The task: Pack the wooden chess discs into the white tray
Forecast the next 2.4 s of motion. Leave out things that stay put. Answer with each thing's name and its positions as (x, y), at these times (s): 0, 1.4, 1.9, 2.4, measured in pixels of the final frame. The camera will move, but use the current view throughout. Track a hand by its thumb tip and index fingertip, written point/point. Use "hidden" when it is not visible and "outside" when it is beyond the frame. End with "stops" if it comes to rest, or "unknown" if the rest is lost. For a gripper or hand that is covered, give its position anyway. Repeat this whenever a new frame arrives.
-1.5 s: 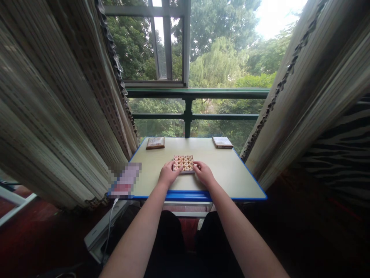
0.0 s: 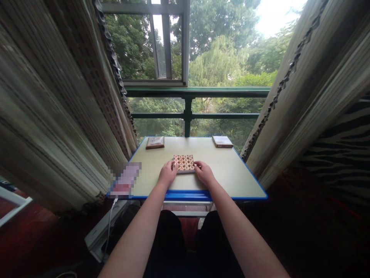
left hand: (178, 165)/(176, 162) (170, 164)/(173, 162) (168, 162)/(171, 160) (173, 158)/(174, 158)

